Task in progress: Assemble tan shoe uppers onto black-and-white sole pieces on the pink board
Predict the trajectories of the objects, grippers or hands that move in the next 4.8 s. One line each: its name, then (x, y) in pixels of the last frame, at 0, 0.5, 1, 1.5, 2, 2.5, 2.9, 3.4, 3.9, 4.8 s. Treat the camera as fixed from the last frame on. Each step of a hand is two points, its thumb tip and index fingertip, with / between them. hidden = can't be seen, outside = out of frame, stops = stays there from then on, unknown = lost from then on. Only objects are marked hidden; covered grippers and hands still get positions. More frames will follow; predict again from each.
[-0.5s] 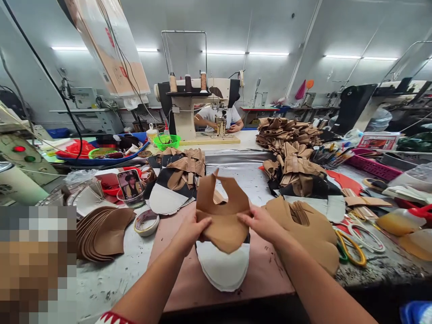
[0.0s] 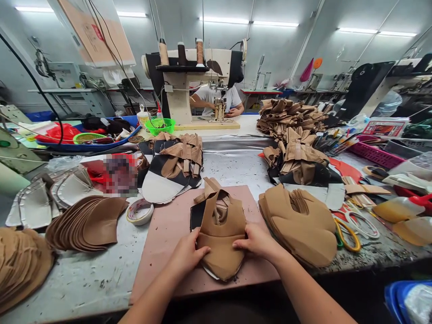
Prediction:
tan shoe upper: (222, 241) (223, 242) (221, 241) (216, 230) (214, 223) (213, 220) stops
left hand: (207, 249)/(209, 231) (205, 247)/(208, 234) (205, 246)/(209, 225) (233, 265)/(237, 239) (236, 232)/(238, 214) (236, 228)/(239, 214) (236, 227)/(236, 206) (241, 228)/(237, 210) (242, 229)/(236, 212) (242, 229)/(235, 205)
right hand: (233, 245)/(228, 233) (234, 244)/(231, 234) (234, 242)/(229, 223) (238, 206)/(239, 211) (239, 208)/(241, 209) (242, 212)/(235, 210) (239, 204)/(229, 201) (231, 198)/(226, 197) (231, 200)/(224, 204) (225, 190)/(219, 192)

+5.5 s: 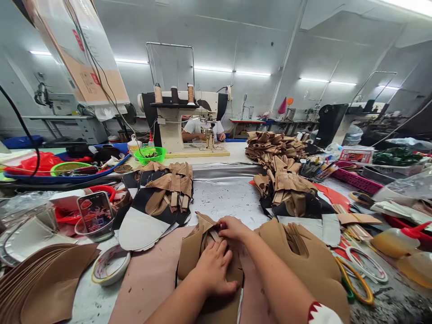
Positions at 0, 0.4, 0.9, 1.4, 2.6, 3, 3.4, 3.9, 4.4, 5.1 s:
tan shoe upper: (208, 270) (208, 279) (206, 311) (212, 315) (218, 301) (213, 312) (213, 314) (215, 311) (214, 320) (214, 315)
left hand: (240, 285)/(232, 253) (238, 288)/(238, 253) outside/(230, 314) outside/(198, 310) (196, 288)/(199, 274) (200, 272)/(205, 258) (197, 288)/(205, 274) outside unknown
right hand: (221, 234)/(215, 228) (230, 232)/(221, 231) (191, 270)/(185, 270) (188, 266)/(188, 267) (201, 240)/(201, 238) (202, 241)/(199, 239) outside/(199, 305) outside outside outside

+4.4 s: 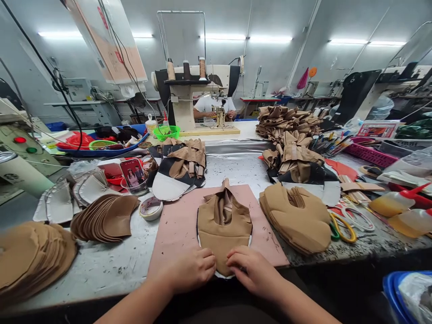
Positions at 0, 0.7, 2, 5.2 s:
tan shoe upper: (224, 234) (224, 232) (225, 233) (241, 141)
right hand: (234, 267)/(226, 270) (223, 273)/(221, 271) (215, 279)/(216, 264) outside

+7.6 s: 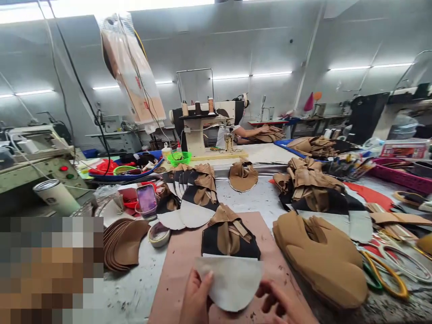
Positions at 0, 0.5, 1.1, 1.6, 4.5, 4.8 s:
tan shoe upper: hidden hidden hidden hidden (236, 264) (241, 292)
white half-round toe piece: (230, 282) (230, 276) (232, 275) (232, 272) (240, 320) hidden
left hand: (210, 267)/(208, 261) (214, 264)/(215, 266) (215, 272)/(222, 260) (227, 294)/(229, 264) (227, 261)/(224, 244) (238, 310)/(235, 275)
right hand: (267, 315)/(252, 285) (248, 262)/(253, 268) (248, 266)/(246, 256) (231, 294)/(230, 256) unknown

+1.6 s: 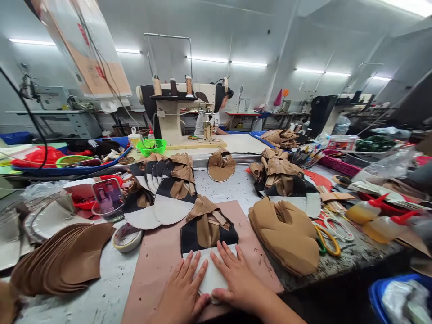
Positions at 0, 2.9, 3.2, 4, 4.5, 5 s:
tan shoe upper: hidden (218, 267) (223, 298) (220, 263) stops
white half-round toe piece: (211, 270) outside hidden hidden hidden hidden
left hand: (206, 294)/(208, 263) (208, 266)/(204, 246) (222, 321)/(216, 278) (207, 266)/(204, 247) (204, 269)/(203, 250) (214, 273)/(218, 249)

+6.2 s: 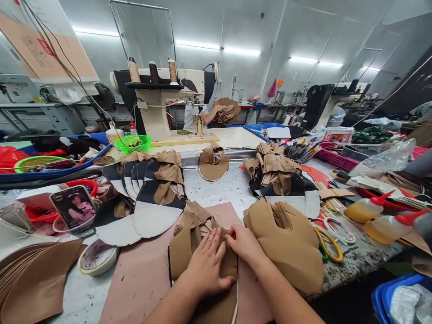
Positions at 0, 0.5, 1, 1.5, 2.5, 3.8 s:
tan shoe upper: (205, 268) (204, 266) (204, 268) (201, 280) (207, 297) (208, 284)
left hand: (230, 282)/(227, 239) (222, 253)/(223, 231) (221, 245)/(225, 228) (227, 274)/(226, 245) (188, 282)/(184, 260) (189, 260)/(192, 243)
right hand: (229, 235)/(229, 239) (231, 244)/(223, 236) (223, 276)/(221, 247) (218, 262)/(216, 270) (181, 255)/(180, 255) (188, 226)/(188, 225)

